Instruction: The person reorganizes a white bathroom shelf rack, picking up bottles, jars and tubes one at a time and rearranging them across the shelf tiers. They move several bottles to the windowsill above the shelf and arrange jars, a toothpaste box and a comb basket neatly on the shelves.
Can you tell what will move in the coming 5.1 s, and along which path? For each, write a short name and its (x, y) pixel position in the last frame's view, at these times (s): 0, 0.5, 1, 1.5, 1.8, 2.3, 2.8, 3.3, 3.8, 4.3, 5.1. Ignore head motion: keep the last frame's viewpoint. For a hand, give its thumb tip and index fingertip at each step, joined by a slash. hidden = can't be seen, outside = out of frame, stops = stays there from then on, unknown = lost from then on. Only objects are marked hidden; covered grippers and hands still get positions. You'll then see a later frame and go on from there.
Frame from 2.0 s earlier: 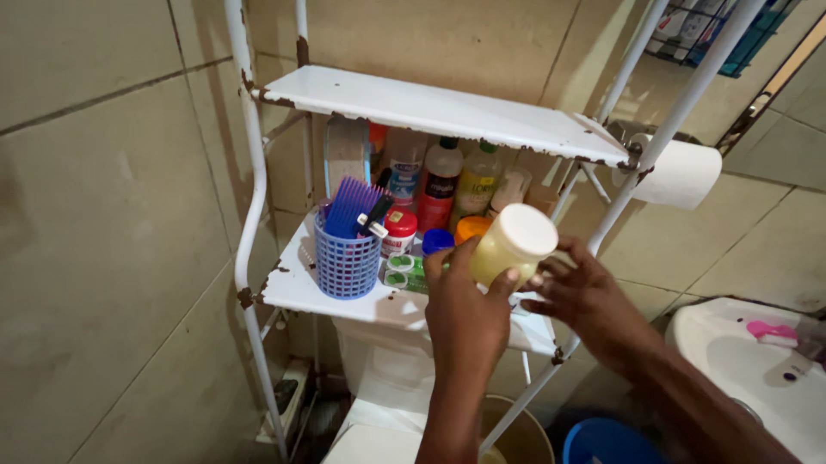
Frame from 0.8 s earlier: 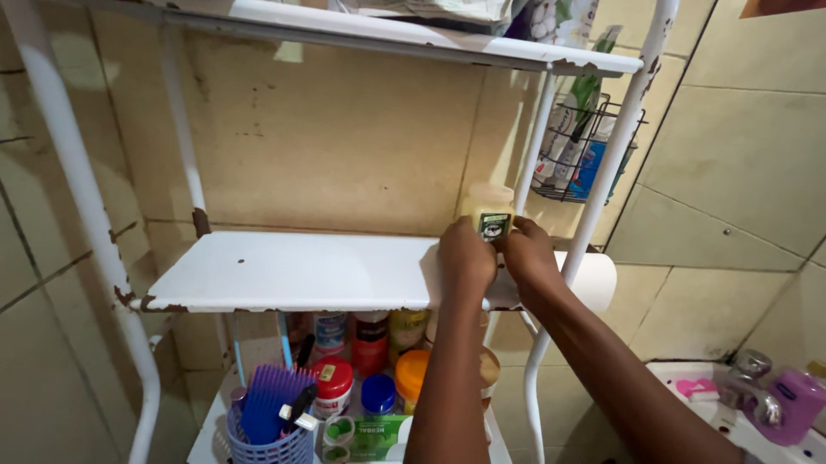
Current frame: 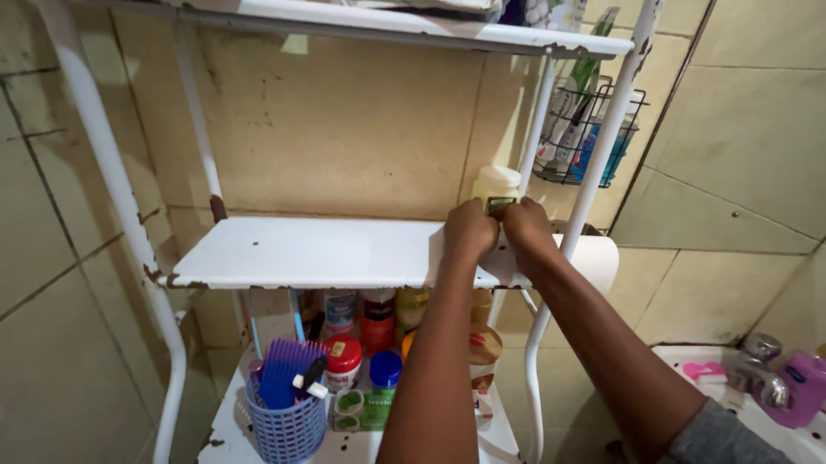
blue plastic basket of combs: (288, 420) (288, 420) (288, 420) (299, 384) (295, 391) outside (449, 460) (508, 271) (474, 216) (469, 205) (468, 201)
left hand: (494, 213)/(487, 208) (524, 289)/(522, 257) (360, 457)/(322, 426) (329, 402)/(251, 366) (320, 402)/(257, 360) outside/(251, 436) outside/(339, 383) (539, 226)/(470, 184) (493, 196)/(440, 160) (487, 184)/(439, 156) (484, 184)/(430, 148)
right hand: (495, 210)/(494, 203) (527, 286)/(513, 254) outside/(380, 425) (332, 406)/(330, 354) (326, 408)/(320, 362) outside/(341, 436) outside/(492, 416) (542, 263)/(540, 223) (493, 212)/(492, 182) (481, 219)/(499, 172) (474, 214)/(491, 175)

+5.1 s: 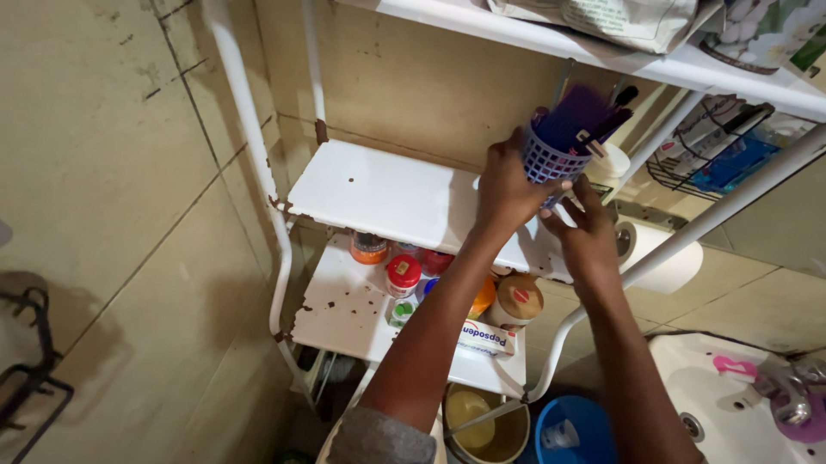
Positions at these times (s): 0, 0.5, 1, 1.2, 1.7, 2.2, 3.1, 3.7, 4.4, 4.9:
white canister with wooden lid: (515, 305) (515, 305) (515, 305) (521, 301) (527, 295) (529, 301) (539, 308) (509, 166) (493, 149) (494, 143)
left hand: (568, 186)/(526, 129) (564, 269)/(526, 223) (519, 327)/(501, 305) (523, 321)/(507, 302) (516, 292)/(514, 302) (508, 303)/(511, 306) (531, 364)/(494, 309) (496, 190)/(469, 139) (503, 169)/(471, 128) (503, 168)/(474, 121)
right hand: (546, 214)/(580, 172) (554, 304)/(578, 249) (513, 355)/(531, 318) (511, 332)/(546, 310) (514, 298)/(536, 289) (514, 302)/(541, 294) (530, 348)/(547, 297) (483, 190)/(515, 157) (476, 188)/(483, 168) (477, 187)/(484, 176)

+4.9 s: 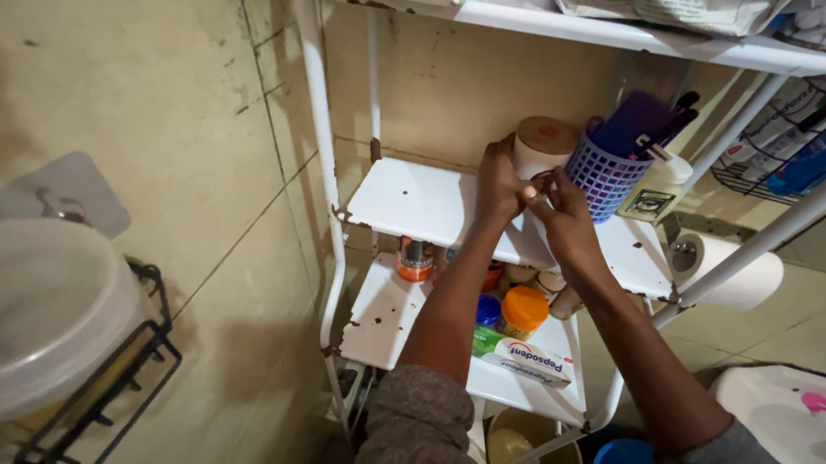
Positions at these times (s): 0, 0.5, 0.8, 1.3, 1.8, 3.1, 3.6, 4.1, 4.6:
yellow jar with orange lid: (523, 312) (523, 312) (523, 314) (523, 318) (528, 306) (555, 282) (492, 145) (468, 165) (479, 158)
left hand: (554, 175)/(523, 131) (563, 175)/(519, 120) (578, 277)/(561, 246) (534, 337)/(521, 321) (533, 336)/(518, 324) (568, 324)/(511, 268) (507, 163)/(470, 122) (479, 176)/(461, 156) (488, 169)/(471, 155)
right hand: (529, 191)/(535, 182) (569, 199)/(571, 167) (585, 293)/(588, 259) (545, 340)/(551, 317) (537, 320)/(548, 297) (563, 306)/(566, 257) (487, 216)/(518, 142) (453, 228)/(477, 170) (459, 223)/(491, 165)

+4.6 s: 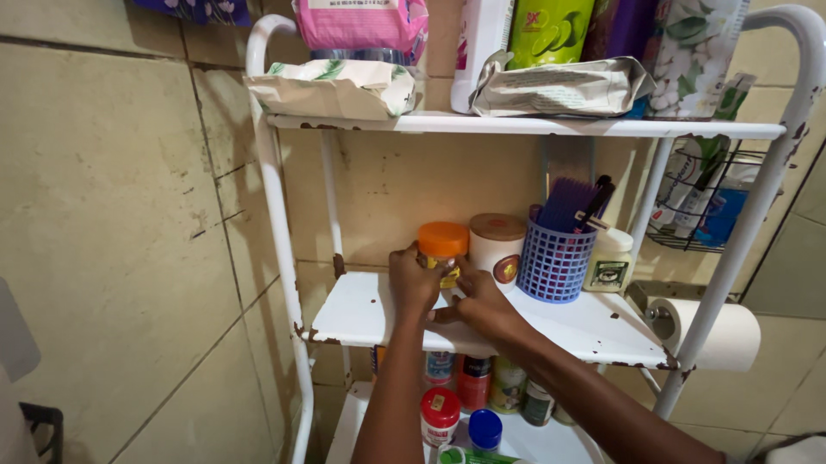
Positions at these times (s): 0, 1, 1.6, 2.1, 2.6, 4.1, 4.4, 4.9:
Pepsodent toothpaste box: (480, 458) (480, 458) outside (517, 463) outside (557, 304) (559, 302) (561, 316)
left hand: (453, 262)/(435, 252) (555, 406)/(547, 386) outside/(459, 454) outside/(432, 443) outside/(428, 451) (494, 314)/(476, 285) (493, 307)/(485, 282) (512, 304)/(486, 270)
right hand: (435, 317)/(456, 257) (573, 441)/(566, 384) outside/(593, 453) outside outside/(628, 462) (594, 302)/(632, 279) (595, 298)/(637, 275) (604, 289)/(647, 264)

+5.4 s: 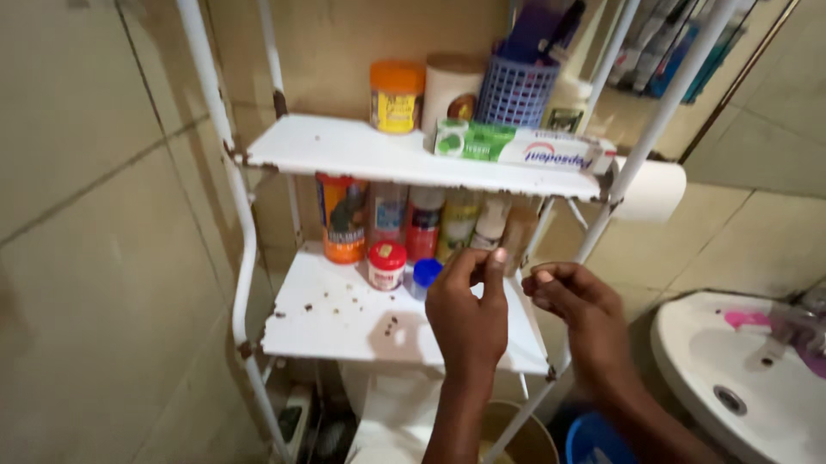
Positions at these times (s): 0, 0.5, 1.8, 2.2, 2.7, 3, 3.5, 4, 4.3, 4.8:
gold sheen spray can: (518, 236) (515, 241) (512, 268) (487, 266) (428, 86) (419, 86) (423, 100) (424, 88) stops
left hand: (502, 252)/(496, 259) (515, 273)/(515, 263) (503, 291)/(495, 263) (494, 304)/(460, 273) (428, 122)/(397, 88) (420, 111)/(396, 83) (425, 125)/(403, 99) (439, 100)/(408, 65) (506, 164)/(509, 174) (369, 235)/(352, 226)
right hand: (548, 276)/(537, 271) (518, 261)/(517, 252) (517, 290)/(519, 264) (507, 302)/(504, 262) (453, 106)/(441, 89) (439, 95)/(435, 89) (438, 109)/(440, 99) (480, 102)/(480, 90) (538, 190)/(513, 218) (401, 268)/(390, 246)

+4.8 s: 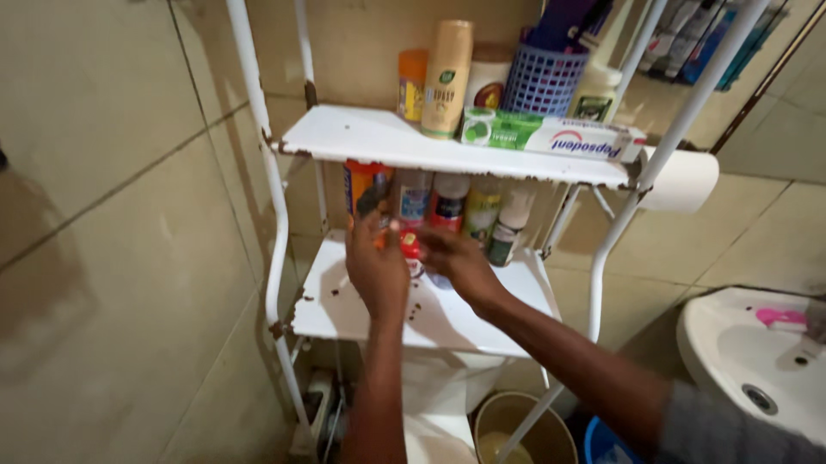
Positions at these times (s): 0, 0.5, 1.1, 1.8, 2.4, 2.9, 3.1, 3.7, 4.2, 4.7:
orange shampoo bottle: (366, 196) (367, 197) (365, 202) (341, 236) (353, 222) outside (362, 12) (358, 21) (369, 20) (369, 15)
left hand: (395, 222)/(378, 214) (382, 188)/(345, 170) (394, 190)/(343, 164) (366, 240)/(330, 230) (393, 249)/(310, 219) (423, 42)/(311, 9) (410, 47)/(320, 30) (394, 30)/(345, 32) (400, 17)/(371, 22) (400, 14)/(342, 14)
right hand: (425, 255)/(414, 234) (366, 211)/(355, 207) (370, 221)/(361, 202) (353, 251)/(358, 230) (376, 278)/(372, 235) (402, 114)/(391, 69) (398, 110)/(388, 79) (363, 142)/(382, 77) (367, 149)/(367, 105) (365, 142)/(371, 93)

